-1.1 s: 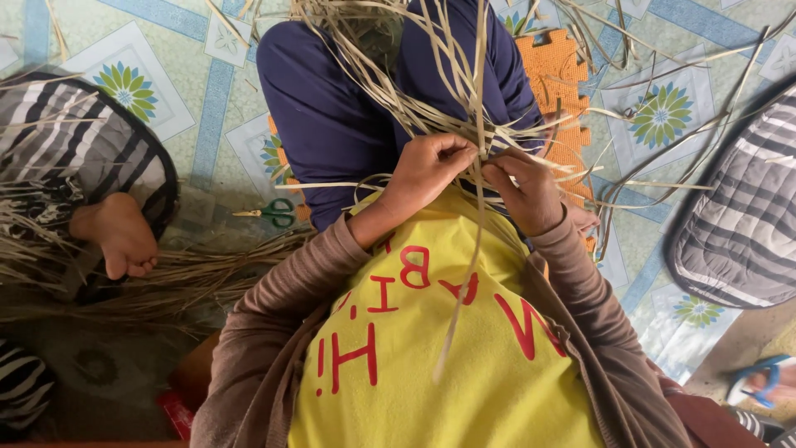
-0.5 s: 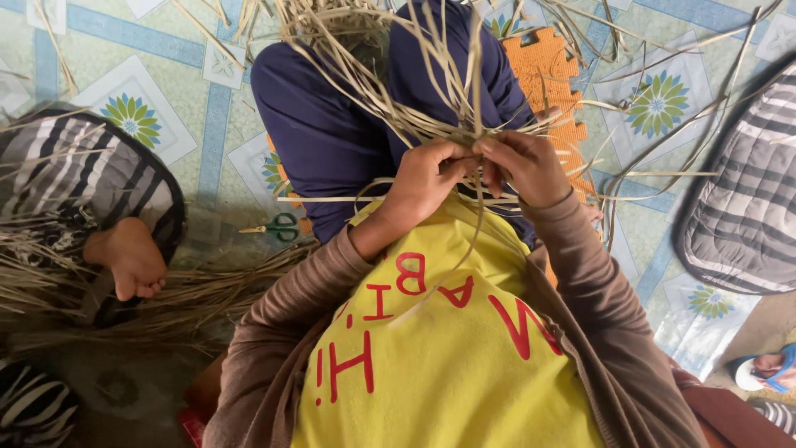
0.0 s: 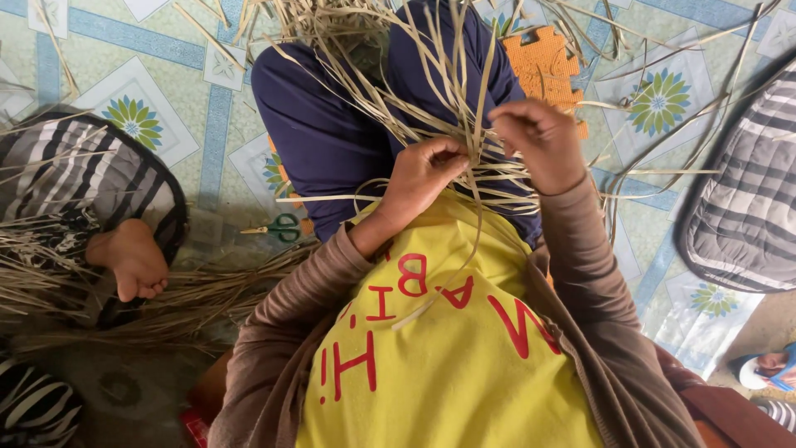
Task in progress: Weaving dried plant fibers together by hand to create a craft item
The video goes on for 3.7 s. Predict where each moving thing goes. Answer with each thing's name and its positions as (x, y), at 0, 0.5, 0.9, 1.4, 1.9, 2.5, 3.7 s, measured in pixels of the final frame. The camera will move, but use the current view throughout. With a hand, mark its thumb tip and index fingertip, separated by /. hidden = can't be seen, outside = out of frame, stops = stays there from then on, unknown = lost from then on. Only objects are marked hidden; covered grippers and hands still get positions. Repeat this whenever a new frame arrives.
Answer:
partly woven bundle of dried plant fiber strips: (474, 153) (467, 152) (463, 148) (466, 147) (466, 145) (455, 147) (460, 151)
left hand: (466, 164)/(470, 159) (462, 153)/(464, 151) (461, 136)/(463, 142) (467, 149)/(466, 149) (473, 156)/(460, 145) (447, 203)/(455, 193) (456, 159)/(454, 163)
right hand: (503, 121)/(499, 109) (477, 168)/(474, 163) (476, 180)/(477, 182) (481, 160)/(479, 137) (457, 220)/(456, 198) (462, 167)/(466, 135) (466, 142)/(472, 135)

